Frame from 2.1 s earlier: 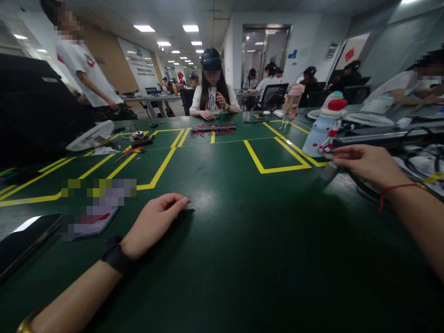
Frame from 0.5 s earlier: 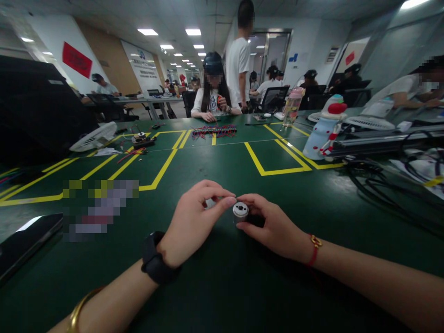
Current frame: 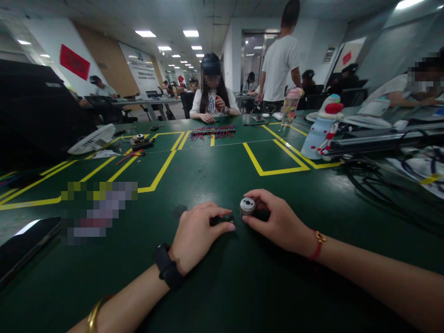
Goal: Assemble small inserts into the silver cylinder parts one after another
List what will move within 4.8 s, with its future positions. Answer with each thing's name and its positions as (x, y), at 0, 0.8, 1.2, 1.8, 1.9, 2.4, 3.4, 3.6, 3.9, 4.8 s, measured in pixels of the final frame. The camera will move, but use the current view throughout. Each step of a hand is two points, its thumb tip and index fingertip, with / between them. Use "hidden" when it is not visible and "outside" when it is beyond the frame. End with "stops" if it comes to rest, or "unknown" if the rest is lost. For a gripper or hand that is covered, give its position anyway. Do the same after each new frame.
silver metal cylinder: (247, 208) (338, 175) (338, 175) (338, 175) (338, 175) (338, 175) (254, 201) (238, 217) (237, 216) (242, 214)
small metal ring insert: (232, 218) hidden hidden hidden hidden hidden hidden (238, 211) (237, 210) (234, 221)
left hand: (234, 221)/(233, 212) (193, 202)/(195, 203) (194, 203)/(196, 205) (195, 205)/(196, 207) (195, 205)/(196, 206) (194, 206)/(196, 207) (196, 206)/(198, 208) (197, 207)/(200, 208) (227, 207)/(232, 204) (233, 222)/(232, 221)
right hand: (249, 214)/(246, 193) (234, 228)/(226, 217) (302, 168)/(297, 164) (345, 165)/(344, 161) (344, 166)/(342, 161) (343, 165)/(345, 160) (264, 205)/(260, 191) (243, 226)/(237, 212) (242, 232)/(239, 204) (244, 226)/(237, 202)

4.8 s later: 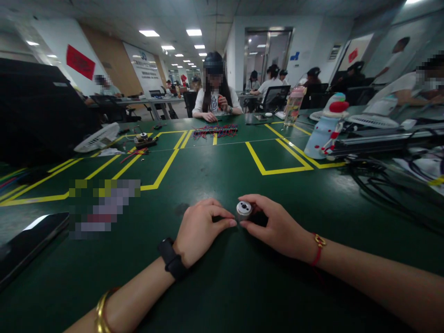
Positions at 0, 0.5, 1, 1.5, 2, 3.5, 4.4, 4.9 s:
silver metal cylinder: (243, 213) (296, 176) (331, 175) (331, 175) hidden (329, 176) (325, 175) (233, 209)
left hand: (235, 221)/(234, 220) (205, 205)/(205, 203) (192, 203)/(191, 210) (193, 204)/(194, 211) (192, 204)/(194, 211) (193, 207)/(193, 215) (193, 208)/(194, 214) (223, 203)/(228, 201)
right hand: (246, 225)/(239, 201) (291, 182)/(294, 170) (265, 209)/(263, 190) (258, 208)/(254, 200) (305, 163)/(305, 162) (334, 168)/(338, 165) (322, 177)/(334, 166) (236, 220)/(232, 202)

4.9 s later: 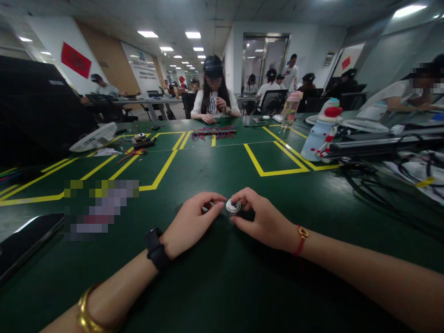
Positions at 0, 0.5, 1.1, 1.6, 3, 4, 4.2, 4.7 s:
silver metal cylinder: (233, 209) (235, 208) (244, 204) (327, 175) (324, 178) (322, 178) (314, 173) (237, 212)
small metal ring insert: hidden (232, 193) (230, 217) (230, 217) hidden hidden hidden hidden
left hand: (223, 203)/(228, 201) (229, 197)/(230, 197) (230, 217)/(229, 208) (186, 192)/(189, 199) (184, 196)/(187, 201) (184, 197)/(187, 202) (185, 196)/(189, 201) (190, 198)/(192, 201)
right hand: (236, 220)/(232, 203) (237, 222)/(236, 197) (246, 210)/(244, 191) (316, 178)/(329, 163) (328, 166)/(331, 168) (326, 176)/(330, 169) (314, 175)/(318, 166) (241, 221)/(234, 203)

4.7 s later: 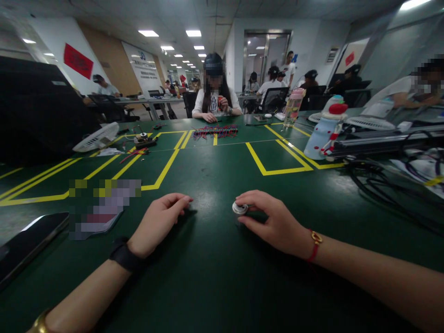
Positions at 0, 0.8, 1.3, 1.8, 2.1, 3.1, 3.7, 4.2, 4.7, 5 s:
silver metal cylinder: (240, 212) (242, 208) (268, 194) (342, 176) (339, 178) (339, 178) (339, 178) (339, 178) (261, 202) (240, 215)
left hand: (192, 198)/(194, 201) (234, 217)/(234, 215) (218, 207)/(218, 204) (184, 199)/(188, 202) (184, 199)/(187, 203) (186, 202)/(189, 205) (187, 203)/(189, 206) (188, 203)/(189, 207) (200, 203)/(202, 206) (230, 210)/(237, 207)
right hand: (244, 220)/(236, 202) (245, 219)/(240, 196) (272, 201)/(268, 181) (327, 177)/(340, 159) (256, 224)/(248, 198) (354, 161)/(354, 166) (344, 168)/(348, 168) (344, 172)/(343, 165) (269, 206)/(265, 189) (242, 227)/(238, 202)

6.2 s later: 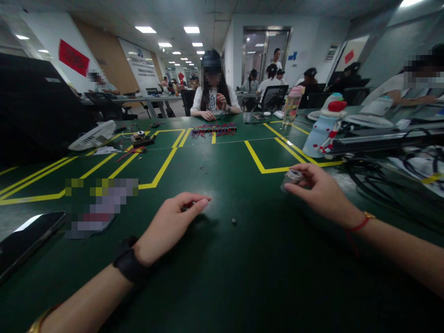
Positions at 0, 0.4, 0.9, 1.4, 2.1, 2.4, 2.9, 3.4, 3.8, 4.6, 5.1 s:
silver metal cylinder: (291, 180) (333, 176) (333, 176) (333, 176) (332, 175) (326, 174) (236, 215) (239, 214) (240, 212) (335, 173) (335, 173)
small metal ring insert: (234, 221) (234, 221) hidden hidden hidden hidden hidden (239, 205) (233, 220) (232, 223) hidden
left hand: (208, 203)/(211, 201) (176, 193)/(181, 196) (179, 196)/(182, 200) (182, 198)/(184, 202) (182, 199)/(185, 203) (182, 199)/(186, 203) (186, 201)/(189, 202) (239, 204)/(244, 207) (231, 219)/(231, 220) (178, 199)/(179, 199) (180, 201)/(180, 202)
right hand: (289, 187)/(291, 171) (316, 179)/(329, 158) (271, 190)/(267, 188) (341, 164)/(345, 164) (338, 169)/(343, 167) (324, 173)/(337, 166) (242, 228)/(236, 207) (240, 229)/(238, 200) (243, 225)/(236, 202) (315, 177)/(328, 159) (274, 182)/(272, 179)

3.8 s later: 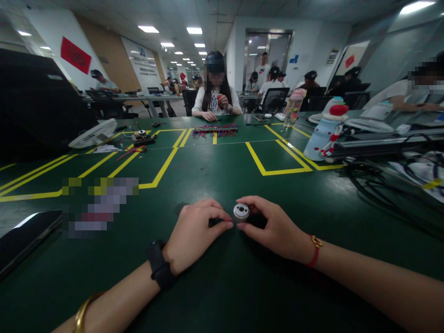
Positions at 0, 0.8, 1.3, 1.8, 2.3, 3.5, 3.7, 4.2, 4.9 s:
silver metal cylinder: (241, 215) (336, 177) (336, 177) (336, 177) (332, 178) (237, 216) (242, 211) (253, 202) (330, 178)
small metal ring insert: (233, 222) (232, 225) hidden hidden hidden (237, 204) (233, 215) (234, 220) (234, 220)
left hand: (231, 220)/(231, 222) (178, 199)/(179, 199) (180, 201)/(180, 202) (181, 203)/(182, 204) (182, 203)/(183, 204) (233, 203)/(235, 203) (232, 214)/(233, 214) (228, 215)/(231, 209) (186, 196)/(188, 198)
right hand: (244, 227)/(237, 204) (316, 180)/(329, 163) (276, 184)/(273, 181) (338, 163)/(339, 166) (336, 169)/(340, 169) (238, 227)/(235, 203) (244, 222)/(239, 201) (256, 205)/(255, 186) (249, 223)/(247, 207)

